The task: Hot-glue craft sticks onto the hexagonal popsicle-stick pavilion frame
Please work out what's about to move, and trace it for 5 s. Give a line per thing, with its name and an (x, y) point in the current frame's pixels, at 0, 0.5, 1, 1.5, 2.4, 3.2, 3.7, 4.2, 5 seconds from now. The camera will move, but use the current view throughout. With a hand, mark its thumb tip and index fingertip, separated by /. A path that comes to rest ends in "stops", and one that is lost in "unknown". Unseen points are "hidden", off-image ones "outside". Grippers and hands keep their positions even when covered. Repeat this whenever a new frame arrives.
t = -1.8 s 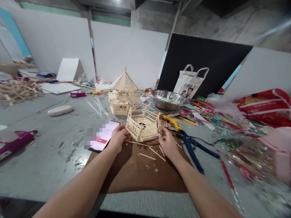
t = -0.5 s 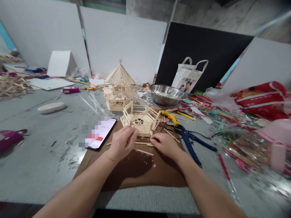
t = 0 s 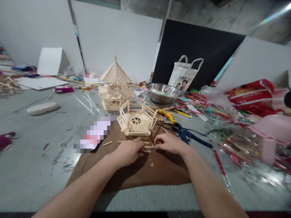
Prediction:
thin wooden craft stick: (150, 147) (149, 143) (144, 122) (138, 122) (140, 123) stops
left hand: (142, 154)/(142, 152) (142, 151)/(142, 152) (144, 147)/(144, 148) (135, 123)/(136, 124) (137, 121)/(137, 124) stops
right hand: (156, 147)/(156, 146) (155, 140)/(154, 142) (143, 120)/(142, 121) (140, 121)/(140, 122) (144, 124)/(144, 121) (144, 125)/(145, 121) (146, 123)/(147, 124) stops

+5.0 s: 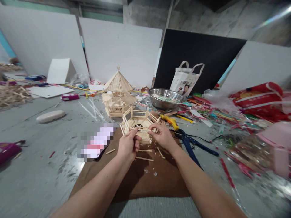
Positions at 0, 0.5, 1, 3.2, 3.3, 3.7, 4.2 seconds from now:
yellow hot glue gun: (171, 122) (171, 122) (171, 122) (180, 109) (185, 111) (179, 134) (177, 139)
thin wooden craft stick: (143, 131) (143, 131) (143, 131) (149, 158) (148, 157) (148, 152) (141, 140)
left hand: (138, 128)/(138, 132) (139, 128)/(139, 131) (139, 129)/(138, 133) (154, 152)/(152, 159) (153, 152)/(152, 158) (151, 150)/(151, 155) (142, 142)/(143, 143)
right hand: (149, 131)/(149, 131) (149, 131)/(149, 131) (149, 133)/(149, 129) (179, 116)/(181, 112) (181, 117)/(184, 115) (179, 140)/(172, 137) (175, 142)/(170, 144)

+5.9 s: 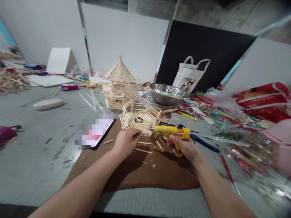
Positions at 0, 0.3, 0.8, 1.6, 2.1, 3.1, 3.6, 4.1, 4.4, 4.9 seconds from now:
yellow hot glue gun: (174, 133) (174, 132) (174, 132) (174, 133) (174, 132) (188, 122) (181, 127) (170, 135) stops
thin wooden craft stick: (143, 131) (143, 132) (143, 131) (143, 132) (143, 131) (115, 118) (137, 125) stops
left hand: (142, 134)/(142, 135) (142, 134)/(142, 135) (142, 134)/(144, 135) (143, 134)/(142, 141) (143, 135)/(143, 141) (113, 110)/(113, 112) (137, 124)/(136, 127) (132, 120)/(131, 124) stops
right hand: (170, 136)/(169, 140) (171, 136)/(169, 140) (171, 136)/(169, 140) (171, 137)/(169, 140) (171, 136)/(169, 140) (193, 123)/(181, 126) (183, 129)/(174, 131) (166, 142)/(164, 140) stops

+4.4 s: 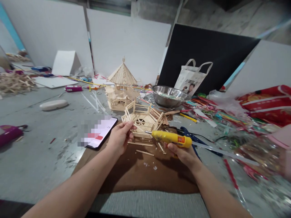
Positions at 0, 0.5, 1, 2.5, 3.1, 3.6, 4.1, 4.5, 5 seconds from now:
yellow hot glue gun: (172, 139) (171, 139) (171, 139) (172, 138) (171, 139) (171, 138) (183, 130) (182, 109) (169, 114)
thin wooden craft stick: (138, 127) (138, 128) (138, 128) (138, 127) (138, 128) (139, 128) (139, 129) (142, 131) (144, 126)
left hand: (134, 122)/(133, 126) (135, 122)/(133, 126) (135, 122)/(134, 126) (135, 123)/(134, 126) (135, 123)/(134, 126) (135, 123)/(134, 126) (135, 123)/(135, 127) (141, 126)/(140, 132) (142, 122)/(143, 127)
right hand: (167, 145)/(165, 140) (166, 145)/(165, 142) (165, 146)/(165, 142) (166, 144)/(166, 143) (166, 145)/(167, 146) (166, 145)/(168, 146) (179, 131)/(177, 135) (178, 106)/(181, 111) (169, 112)/(173, 115)

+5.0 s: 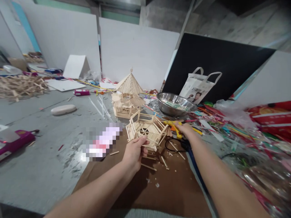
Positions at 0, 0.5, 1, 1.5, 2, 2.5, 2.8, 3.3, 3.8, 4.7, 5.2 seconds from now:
thin wooden craft stick: (148, 140) (148, 137) (147, 138) (144, 136) (143, 135) (144, 135) (144, 135) (150, 137) (150, 137) (150, 137) (147, 137)
left hand: (147, 136)/(147, 140) (147, 134)/(149, 137) (147, 135)/(148, 138) (134, 134)/(139, 125) (140, 140)/(145, 131) (145, 139)/(145, 135) (146, 137)/(144, 137) (146, 137)/(144, 138) (146, 137)/(144, 137) (146, 137)/(142, 137) (138, 136)/(137, 134)
right hand: (174, 123)/(177, 127) (149, 139)/(148, 136) (149, 136)/(148, 138) (149, 136)/(149, 138) (149, 136)/(148, 137) (149, 136)/(148, 137) (148, 136)/(148, 138) (157, 141)/(158, 138) (156, 139)/(158, 140) (155, 143)/(156, 138) (155, 138)/(157, 140)

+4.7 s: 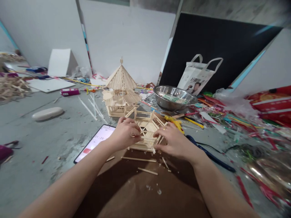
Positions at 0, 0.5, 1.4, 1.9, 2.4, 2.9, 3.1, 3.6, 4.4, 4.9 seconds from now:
left hand: (143, 139)/(139, 139) (134, 138)/(133, 135) (135, 137)/(134, 137) (134, 139)/(135, 136) (133, 145)/(137, 135) (136, 146)/(139, 133) (137, 134)/(138, 131) (132, 118)/(133, 125) (133, 122)/(134, 125) (130, 117)/(131, 120)
right hand: (154, 145)/(154, 139) (153, 140)/(155, 141) (154, 139)/(155, 141) (154, 139)/(156, 141) (155, 140)/(156, 142) (154, 146)/(154, 139) (156, 143)/(156, 138) (160, 132)/(158, 136) (161, 131)/(160, 134) (167, 125)/(174, 135)

